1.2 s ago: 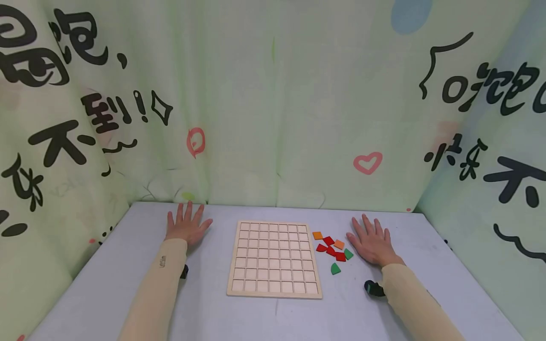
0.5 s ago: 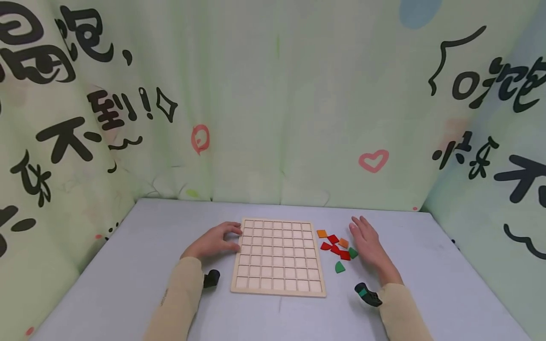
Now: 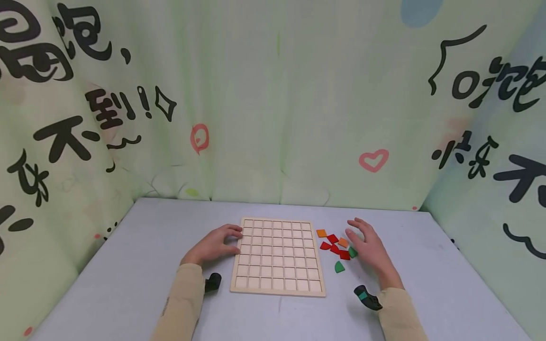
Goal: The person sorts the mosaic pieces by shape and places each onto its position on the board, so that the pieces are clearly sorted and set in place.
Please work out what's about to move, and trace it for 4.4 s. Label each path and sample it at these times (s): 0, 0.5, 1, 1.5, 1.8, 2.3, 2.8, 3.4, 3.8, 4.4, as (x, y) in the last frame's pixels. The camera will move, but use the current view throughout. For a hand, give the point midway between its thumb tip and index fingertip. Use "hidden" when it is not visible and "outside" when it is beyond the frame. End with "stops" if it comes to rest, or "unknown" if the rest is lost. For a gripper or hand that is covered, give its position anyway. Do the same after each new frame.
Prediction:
red square tile: (333, 239) (333, 239) (333, 239) (333, 239) (333, 239) (332, 238) (335, 236) (334, 233) (324, 227) (305, 225)
right hand: (352, 225) (348, 234) (349, 237) (346, 239) (345, 238) (338, 236) (339, 235) (337, 232) (326, 225) (310, 223)

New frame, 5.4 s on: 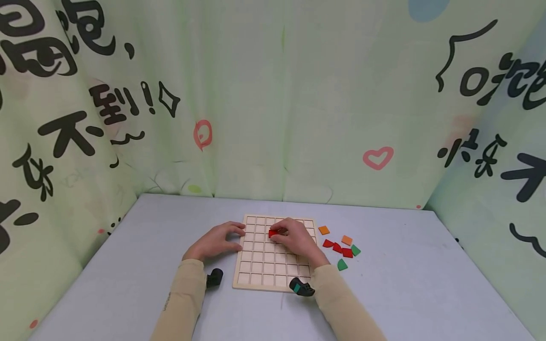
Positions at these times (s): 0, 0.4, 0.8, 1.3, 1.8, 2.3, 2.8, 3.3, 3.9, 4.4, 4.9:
right hand: (277, 232) (276, 235) (275, 235) (277, 235) (277, 235) (277, 234) (278, 235) (283, 233) (309, 231) (332, 229) (337, 227)

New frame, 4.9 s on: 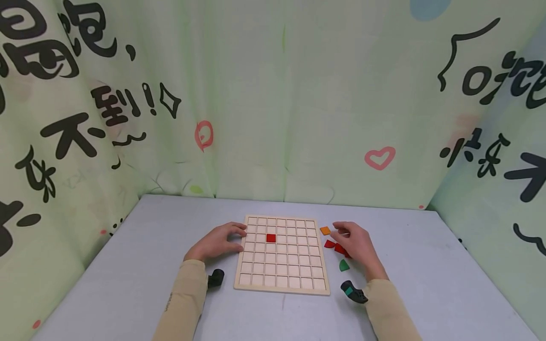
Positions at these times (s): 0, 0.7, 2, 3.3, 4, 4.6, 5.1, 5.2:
yellow-orange square tile: (325, 230) (324, 230) (325, 231) (327, 228) (312, 225) (294, 231) (283, 236) (284, 237)
right hand: (338, 227) (332, 227) (331, 229) (332, 226) (319, 223) (300, 230) (290, 234) (290, 235)

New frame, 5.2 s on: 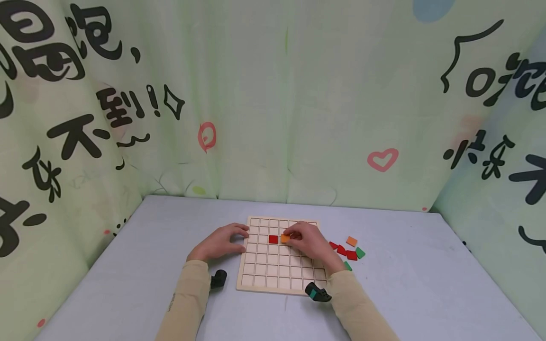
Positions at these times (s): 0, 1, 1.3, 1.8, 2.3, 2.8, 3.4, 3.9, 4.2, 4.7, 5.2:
right hand: (292, 236) (292, 237) (292, 237) (292, 237) (292, 237) (293, 237) (320, 230) (346, 229) (352, 233) (355, 237) (353, 237)

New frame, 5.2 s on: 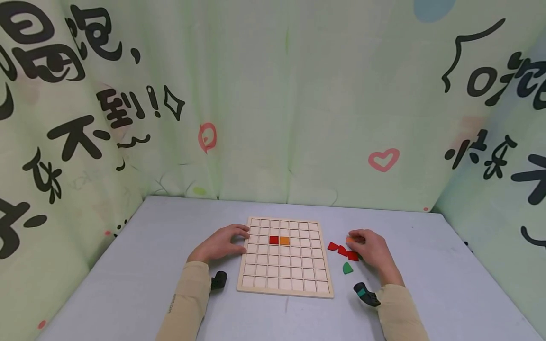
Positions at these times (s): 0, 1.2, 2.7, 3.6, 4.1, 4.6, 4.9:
salmon-orange square tile: (351, 240) (347, 239) (308, 234) (295, 240) stops
right hand: (354, 238) (351, 238) (313, 233) (300, 238) stops

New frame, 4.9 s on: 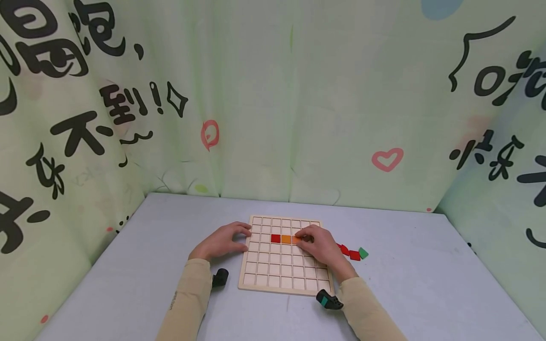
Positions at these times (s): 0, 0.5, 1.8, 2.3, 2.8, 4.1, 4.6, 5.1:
red square tile: (355, 255) (355, 255) hidden hidden hidden (372, 256) (371, 255) (366, 253)
right hand: (302, 238) (303, 238) (320, 234) (336, 237) (350, 237) (377, 247) (376, 253) (371, 252)

